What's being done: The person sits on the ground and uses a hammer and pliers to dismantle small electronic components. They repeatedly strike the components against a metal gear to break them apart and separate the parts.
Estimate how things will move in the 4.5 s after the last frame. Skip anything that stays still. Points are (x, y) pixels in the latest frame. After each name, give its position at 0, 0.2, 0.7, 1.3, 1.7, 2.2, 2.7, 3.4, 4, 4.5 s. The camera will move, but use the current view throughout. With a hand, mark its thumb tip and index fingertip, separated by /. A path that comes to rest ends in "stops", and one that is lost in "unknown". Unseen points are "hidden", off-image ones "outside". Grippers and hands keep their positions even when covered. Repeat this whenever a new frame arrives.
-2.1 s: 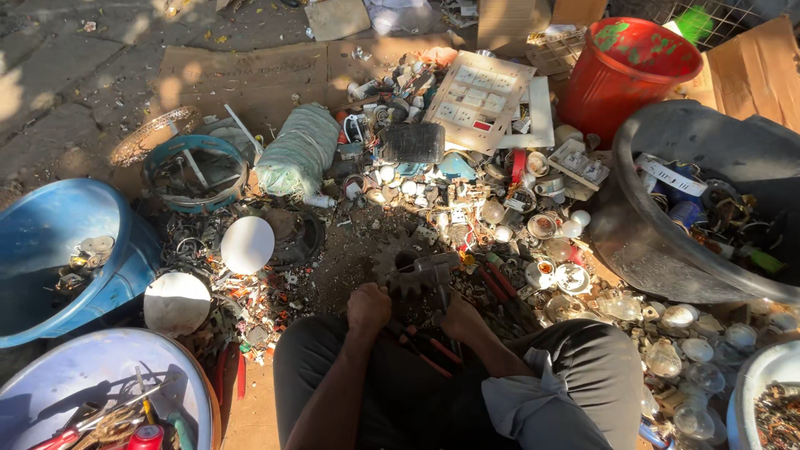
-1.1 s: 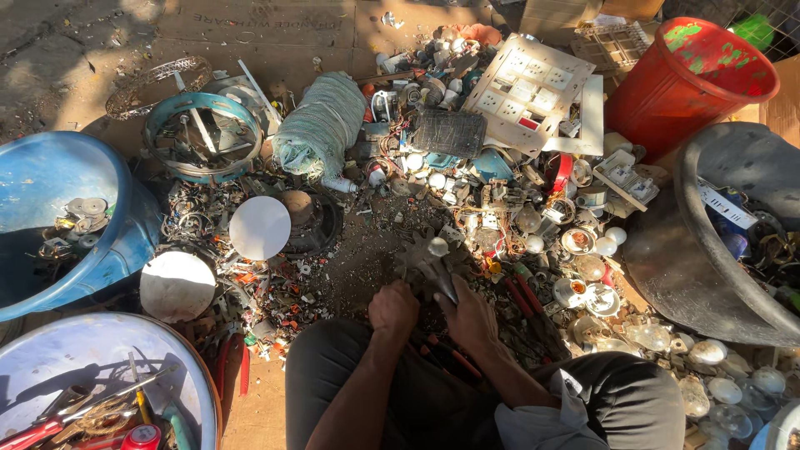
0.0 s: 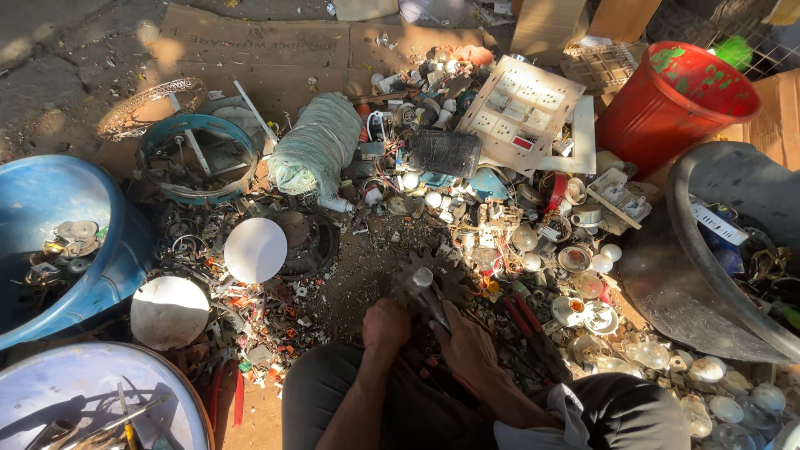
steel hammer: (430, 297) (457, 288) (443, 293) (441, 282) (425, 290) (473, 290) (503, 288) (452, 327) (459, 336) (459, 336)
small metal component with wire ring: hidden hidden hidden hidden hidden hidden hidden (402, 285) (463, 316) (456, 330)
left hand: (407, 306)/(392, 314) (405, 298)/(390, 307) (404, 304)/(391, 314) (399, 307)/(394, 313) (397, 308)/(394, 313) (398, 307)/(395, 313) (394, 308)/(392, 313) (400, 298)/(394, 289) (454, 340)/(451, 323) (445, 345)/(444, 360)
right hand: (436, 317)/(448, 293) (454, 317)/(464, 293) (443, 316)/(455, 291) (441, 312)/(452, 291) (433, 323)/(448, 326) (450, 308)/(455, 308) (479, 316)/(475, 309) (445, 335)/(454, 338) (526, 315)/(508, 309) (524, 308)/(507, 311)

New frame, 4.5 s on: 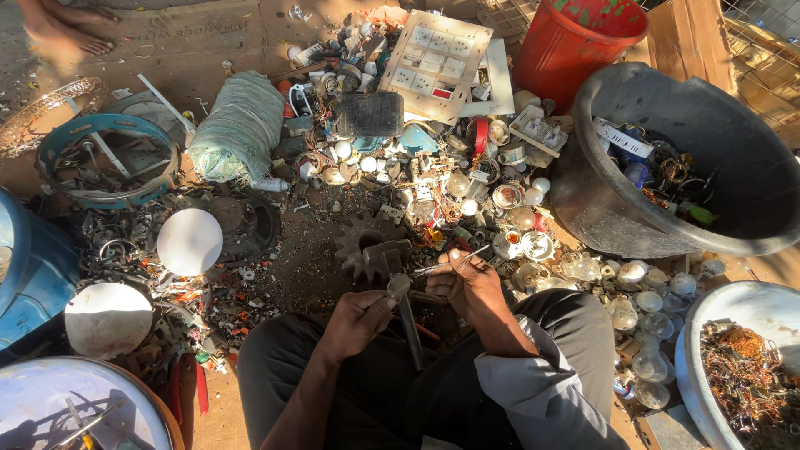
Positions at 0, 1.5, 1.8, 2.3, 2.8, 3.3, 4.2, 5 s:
steel hammer: (401, 290) (396, 241) (384, 263) (407, 290) (406, 285) stops
small metal component with wire ring: (399, 286) (359, 272) (357, 274) (377, 267) (421, 290) (422, 298) (382, 270) (362, 262)
left hand: (389, 302)/(393, 316) (360, 274)/(361, 289) (357, 275)/(360, 280) (376, 277)/(388, 284) (408, 294)/(423, 308) (409, 300)/(426, 311) (379, 279)/(389, 274) (358, 287)/(353, 280)
right hand: (458, 254)/(444, 260) (395, 267)/(406, 242) (392, 287)/(400, 267) (404, 301)/(412, 291) (440, 286)/(431, 276) (444, 284)/(435, 275) (438, 289)/(435, 277) (403, 293)/(404, 299)

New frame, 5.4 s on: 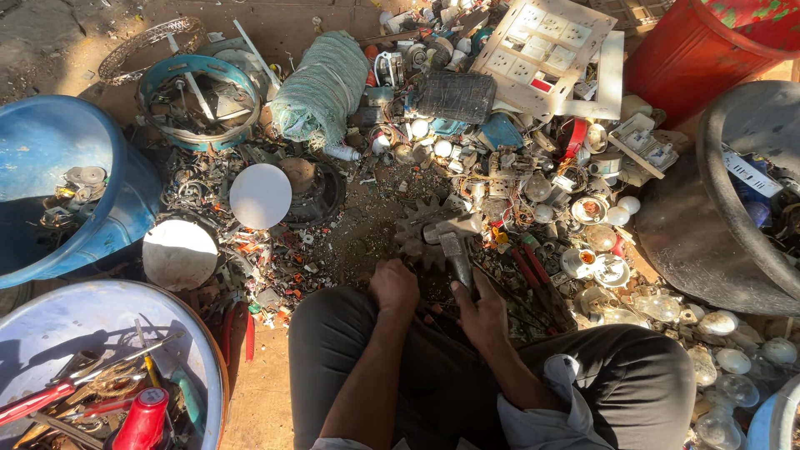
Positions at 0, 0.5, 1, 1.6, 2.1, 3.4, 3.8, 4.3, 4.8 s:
steel hammer: (458, 257) (454, 256) (441, 252) (438, 263) (465, 254) (451, 254) (437, 264) (519, 297) (495, 239)
left hand: (401, 271)/(400, 269) (398, 273)/(397, 278) (398, 274)/(398, 278) (396, 273)/(395, 269) (404, 268)/(406, 268) (407, 257)/(409, 266) (412, 262)/(406, 279) (415, 261)/(413, 280) (413, 275)/(410, 271)
right hand: (456, 287)/(462, 273) (450, 286)/(460, 268) (445, 286)/(458, 262) (444, 289)/(450, 271) (456, 281)/(458, 274) (452, 283)/(465, 264) (448, 288)/(461, 263) (468, 291)/(474, 274) (478, 277)/(488, 253)

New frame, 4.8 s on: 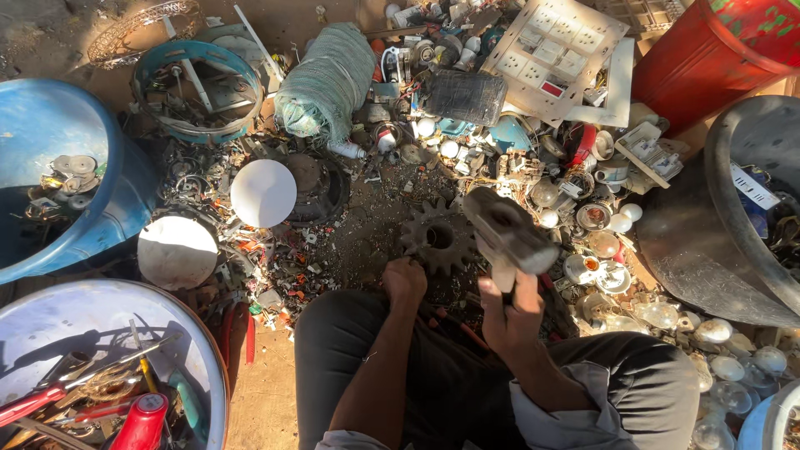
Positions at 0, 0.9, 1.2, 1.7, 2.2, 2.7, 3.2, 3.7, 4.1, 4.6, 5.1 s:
steel hammer: (506, 250) (444, 268) (492, 262) (472, 285) (478, 306) stops
small metal component with wire ring: (412, 254) (412, 255) (412, 256) (412, 250) (472, 275) (477, 278) (475, 272) (459, 274) (448, 260) (445, 257) (442, 255)
left hand: (411, 277)/(408, 273) (416, 262)/(414, 262) (415, 275)/(410, 273) (412, 256)/(410, 252) (458, 288)/(466, 279) (461, 291)/(468, 280) (459, 283)/(463, 269) (446, 285)/(453, 293) (440, 274)/(450, 280) stops
right hand: (485, 287)/(496, 263) (457, 298)/(468, 271) (480, 297)/(492, 271) (465, 298)/(465, 305) (473, 284)/(465, 286) (482, 280)/(474, 282) (467, 295)/(457, 292) (470, 306)/(459, 297) (474, 291)/(464, 289) (489, 286)/(471, 284) (492, 283)/(470, 277)

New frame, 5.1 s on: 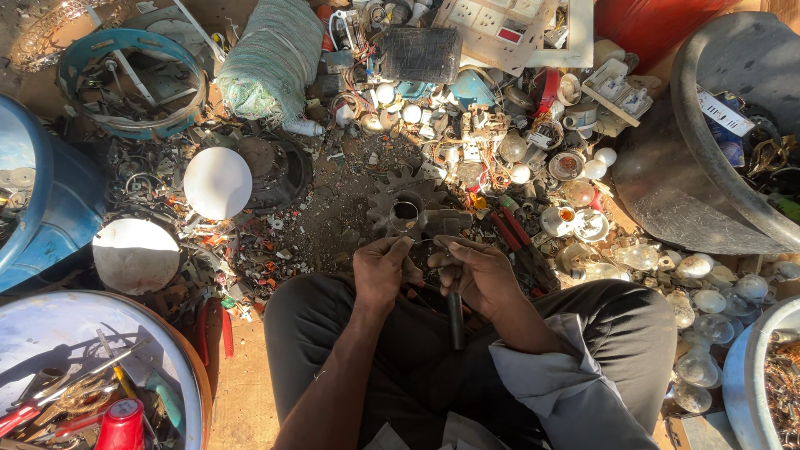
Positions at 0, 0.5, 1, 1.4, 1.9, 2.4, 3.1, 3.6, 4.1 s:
steel hammer: (450, 267) (450, 267) (449, 259) (439, 230) (468, 230) (450, 220) (443, 239) stops
small metal component with wire ring: (406, 221) (408, 221) (385, 223) (381, 224) (383, 226) (383, 223) (367, 211) (363, 209) (397, 217)
left hand: (406, 237)/(415, 247) (409, 241)/(417, 246) (377, 223)/(382, 233) (377, 224)/(379, 235) (376, 225)/(382, 237) (374, 224)/(377, 236) (362, 216)/(373, 220) (361, 214)/(372, 218) (378, 216)/(387, 223)
right hand: (459, 244)/(438, 240) (459, 243)/(441, 236) (444, 249)/(442, 253) (435, 249)/(447, 227) (450, 246)/(464, 223) (444, 243)/(460, 215) (437, 239)/(451, 230) (404, 241)/(403, 233) (670, 292)/(657, 288)

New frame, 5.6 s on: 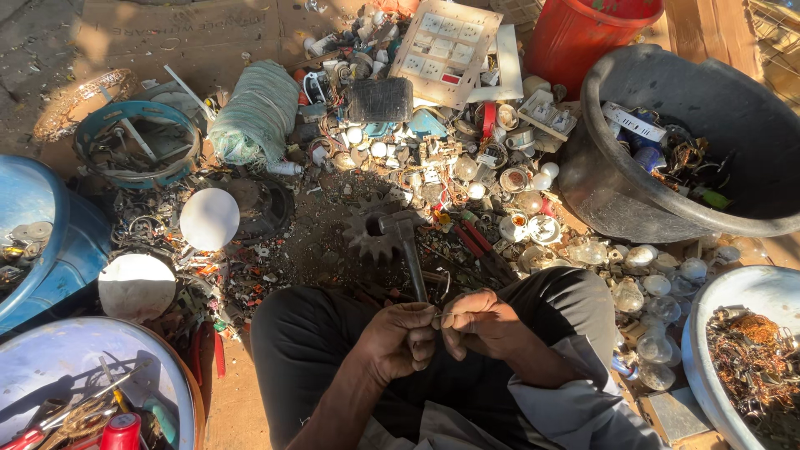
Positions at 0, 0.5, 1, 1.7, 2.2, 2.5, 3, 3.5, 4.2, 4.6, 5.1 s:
small metal component with wire ring: (436, 318) (405, 269) (386, 263) (398, 265) (437, 282) (441, 280) (423, 272) (380, 285) (365, 294) outside hidden
left hand: (426, 303)/(431, 317) (401, 285)/(411, 295) (392, 282)/(403, 287) (401, 281)/(413, 288) (425, 276)/(441, 293) (431, 273)/(445, 290) (420, 273)/(433, 277) (392, 279)/(396, 285) (361, 281)/(366, 286) (33, 252)/(51, 249) (352, 242)/(359, 266)
right hand: (459, 321)/(449, 325) (442, 300)/(433, 298) (443, 287)/(435, 287) (460, 282)/(446, 276) (456, 283)/(446, 281) (458, 281)/(448, 278) (439, 281)/(432, 274) (406, 290)/(403, 286) (387, 297)/(390, 270) (380, 304)/(378, 283) (407, 283)/(406, 267)

